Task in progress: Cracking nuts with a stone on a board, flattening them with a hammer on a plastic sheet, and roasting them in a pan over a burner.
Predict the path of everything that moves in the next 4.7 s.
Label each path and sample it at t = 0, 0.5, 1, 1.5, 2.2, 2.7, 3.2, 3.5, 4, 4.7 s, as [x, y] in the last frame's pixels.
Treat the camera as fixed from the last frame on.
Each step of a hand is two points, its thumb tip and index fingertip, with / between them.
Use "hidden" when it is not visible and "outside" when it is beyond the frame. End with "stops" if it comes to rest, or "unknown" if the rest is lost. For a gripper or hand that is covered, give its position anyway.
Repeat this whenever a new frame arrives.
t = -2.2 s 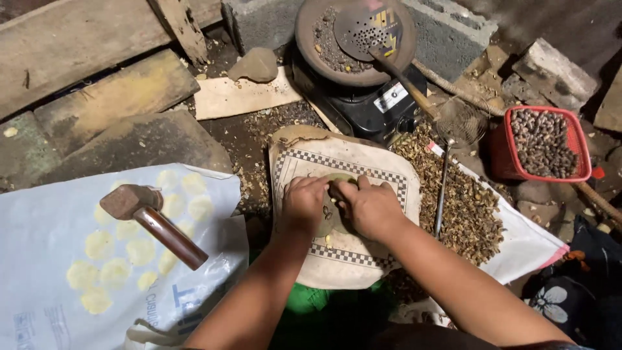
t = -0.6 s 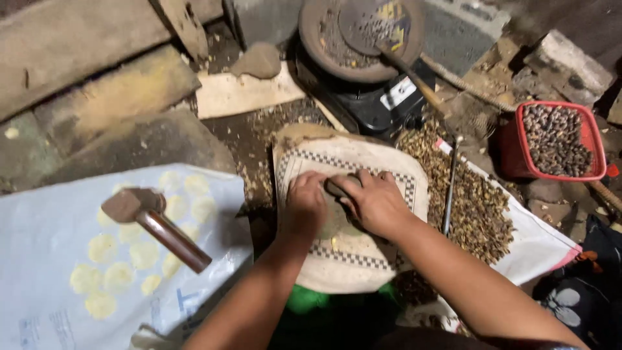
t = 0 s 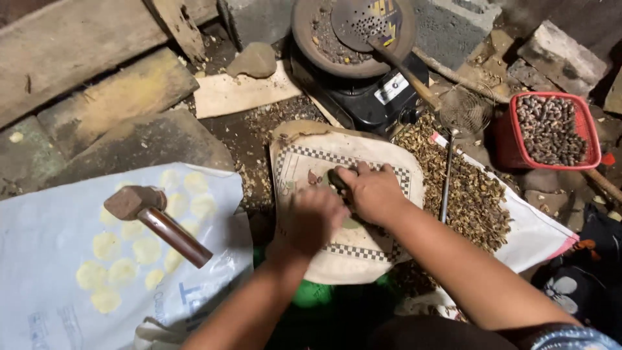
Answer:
round grey stone: [339, 178] [361, 173] [346, 164] [351, 160] [343, 175] [383, 164] stops
left hand: [336, 204]/[335, 194] [343, 184]/[344, 177] [323, 175]/[328, 167] [323, 180]/[331, 173] [330, 222]/[339, 212] [332, 233]/[340, 222] [335, 224]/[339, 215] [340, 248]/[346, 244] [330, 238]/[335, 242] [339, 235]/[339, 223]
right hand: [347, 201]/[342, 175] [364, 187]/[363, 166] [349, 178]/[348, 155] [352, 170]/[354, 151] [348, 186]/[346, 162] [359, 181]/[348, 167] [342, 225]/[347, 232] [347, 239]/[352, 246] [372, 221]/[378, 218] [348, 197]/[354, 195]

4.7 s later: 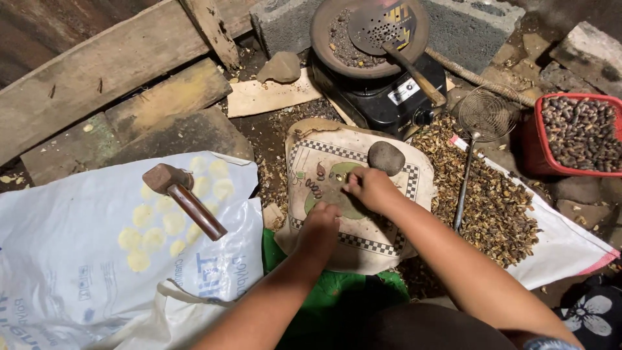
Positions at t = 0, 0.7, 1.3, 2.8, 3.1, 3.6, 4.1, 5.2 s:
square-headed hammer: [181, 195] [181, 195] [181, 195] [181, 195] [181, 195] [169, 179] [139, 171] [125, 161]
handful of pale shelled nut kernels: [351, 189] [351, 189] [341, 197] [259, 170] [81, 187] hidden hidden hidden
left hand: [339, 221]/[339, 210] [342, 194]/[347, 191] [345, 197]/[348, 193] [264, 155]/[273, 151] [72, 164]/[97, 165] [128, 174]/[128, 171] [120, 191]/[117, 185] [97, 206]/[92, 200]
right hand: [348, 186]/[355, 184] [374, 185]/[370, 181] [369, 191]/[372, 192] [313, 165]/[315, 158] [196, 205]/[210, 183] [171, 184]/[185, 171] [144, 178]/[159, 166] [127, 171]/[147, 154]

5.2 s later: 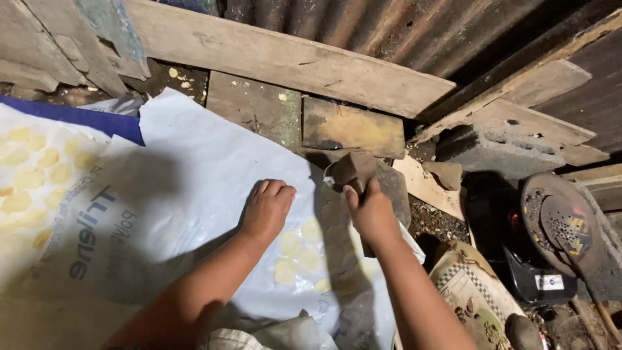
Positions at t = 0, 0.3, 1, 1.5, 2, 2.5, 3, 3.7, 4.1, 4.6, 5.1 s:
square-headed hammer: [357, 186] [355, 185] [325, 205] [327, 210] [337, 193] [354, 196] [323, 205] [303, 219] [304, 221] [300, 219] [296, 225]
left hand: [294, 198]/[295, 190] [290, 197]/[295, 194] [282, 197]/[281, 196] [249, 173]/[243, 161] [271, 210]/[271, 208] [293, 207]/[291, 203] [268, 208]/[270, 200] [261, 212]/[257, 208] [260, 216]/[262, 209] [264, 216]/[265, 200] [253, 232]/[255, 223]
right hand: [345, 191]/[364, 187] [343, 195]/[360, 191] [323, 212]/[339, 211] [323, 213]/[341, 209] [325, 201]/[342, 196] [337, 207]/[352, 200] [320, 208]/[339, 202] [299, 221]/[319, 215] [302, 222]/[320, 216] [295, 228]/[313, 223] [292, 232]/[314, 224]

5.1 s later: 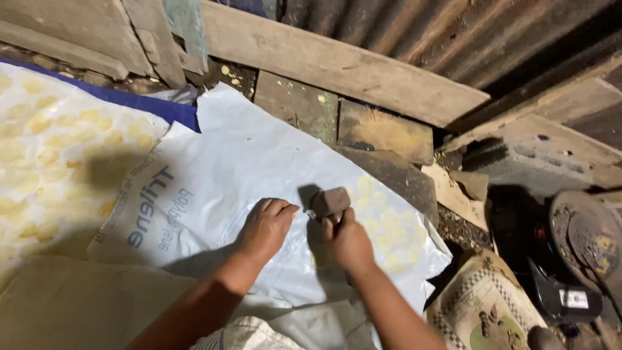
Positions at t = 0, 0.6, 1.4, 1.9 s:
square-headed hammer: [331, 213] [372, 195] [384, 205] [330, 206]
left hand: [293, 216]/[296, 207] [303, 215]/[299, 210] [296, 214]/[297, 195] [267, 204]/[269, 189]
right hand: [327, 220]/[347, 214] [356, 206]/[366, 209] [358, 219]/[356, 212] [318, 219]/[337, 213]

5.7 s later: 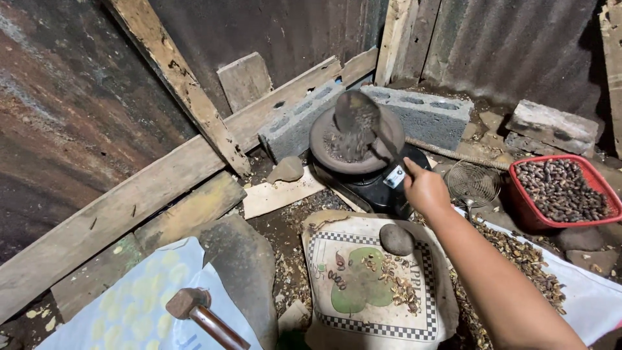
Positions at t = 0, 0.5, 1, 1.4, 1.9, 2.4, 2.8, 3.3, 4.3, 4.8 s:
round grey stone: [397, 239] [397, 239] [397, 239] [397, 239] [392, 238] [368, 267] [374, 253] [362, 263] [360, 259] [364, 256]
perforated metal skimmer with wooden handle: [369, 131] [364, 134] [377, 143] stops
pale blue printed plastic sheet: [136, 311] [136, 311] [150, 315] [167, 320] stops
right hand: [407, 177]/[405, 160] [412, 180]/[411, 162] [394, 179]/[398, 168] [365, 270]/[361, 258] [387, 249]/[382, 229] [368, 273]/[367, 251] [368, 263]/[372, 244] [361, 274]/[357, 254] [360, 272]/[354, 250] [363, 269]/[364, 251]

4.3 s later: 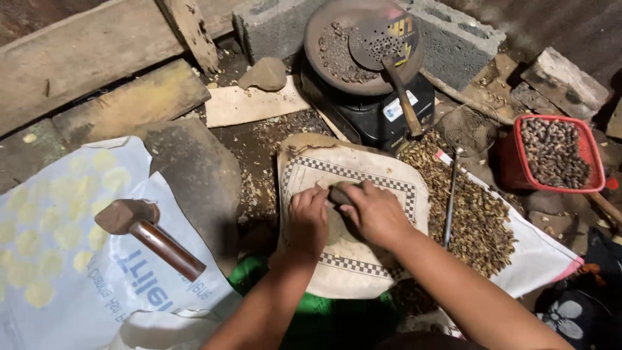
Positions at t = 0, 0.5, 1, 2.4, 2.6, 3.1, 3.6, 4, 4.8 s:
right hand: [344, 208]/[341, 184] [348, 206]/[351, 186] [342, 212]/[337, 191] [344, 204]/[342, 180] [348, 195]/[353, 176] [351, 204]/[355, 181] [343, 195]/[350, 176] [352, 209]/[353, 186] [344, 208]/[346, 187]

